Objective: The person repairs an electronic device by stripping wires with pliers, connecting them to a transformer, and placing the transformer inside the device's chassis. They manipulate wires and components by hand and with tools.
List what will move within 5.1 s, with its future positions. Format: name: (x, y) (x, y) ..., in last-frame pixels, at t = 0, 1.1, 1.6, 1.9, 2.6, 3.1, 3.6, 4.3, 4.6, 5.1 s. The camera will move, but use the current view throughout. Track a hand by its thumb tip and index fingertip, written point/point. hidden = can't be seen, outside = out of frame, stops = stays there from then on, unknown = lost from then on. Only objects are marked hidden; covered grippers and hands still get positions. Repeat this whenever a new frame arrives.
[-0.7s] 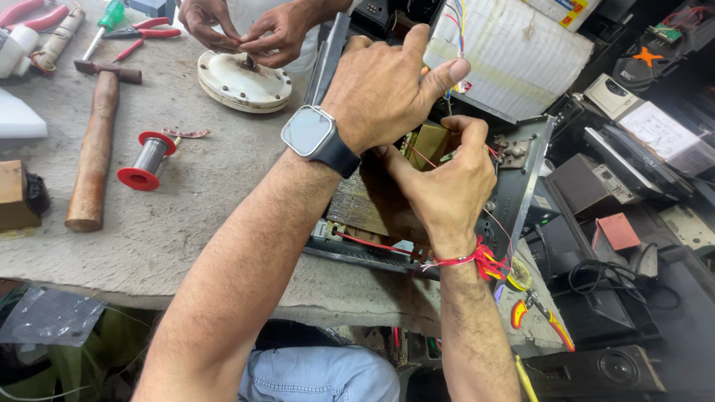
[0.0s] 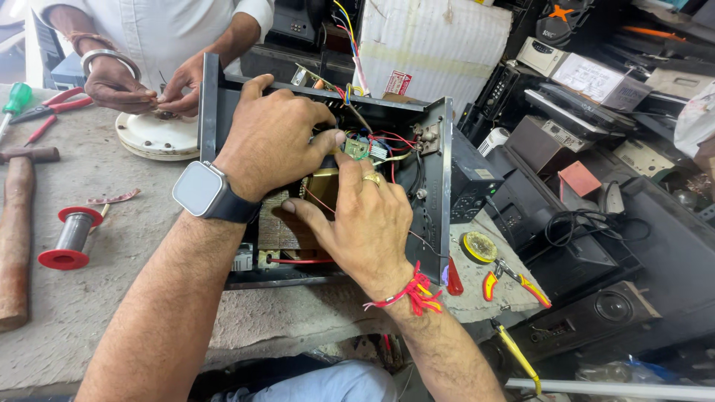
small transformer with wire leads: (321, 185) (321, 185) (321, 185) (321, 185) (321, 185) (342, 172) (361, 161) (334, 130) (344, 134) (358, 135)
small green circuit board: (356, 148) (366, 161) (371, 161) (364, 163) stops
left hand: (337, 137)/(325, 127) (358, 143)/(369, 140) (382, 181)/(354, 160) (345, 193)/(337, 174) (377, 213)/(353, 172) (345, 247)/(324, 204) (347, 199)/(341, 126) (353, 155)/(333, 99) (351, 159)/(351, 90) (375, 143)/(368, 112)
right hand: (287, 204)/(340, 149) (416, 151)/(425, 135) (402, 136)/(409, 135) (402, 136)/(407, 135) (405, 144)/(413, 143) (408, 142)/(417, 143) (407, 142)/(416, 144) (402, 141)/(412, 144) (405, 143)/(414, 145) (413, 140)/(416, 139)

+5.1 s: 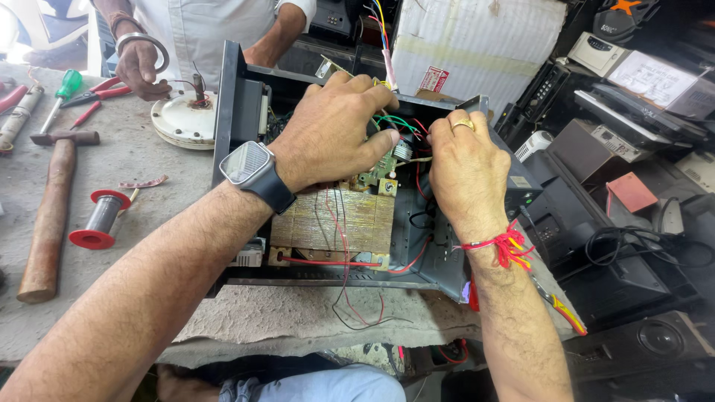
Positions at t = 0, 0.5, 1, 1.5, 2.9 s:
left hand: (393, 141)/(388, 108) (388, 105)/(387, 105) (377, 109)/(375, 107) (396, 102)/(392, 103) (403, 113)/(409, 104)
right hand: (436, 140)/(439, 138) (435, 140)/(439, 139) (431, 141)/(435, 137) (427, 137)/(426, 132) (447, 156)/(447, 148)

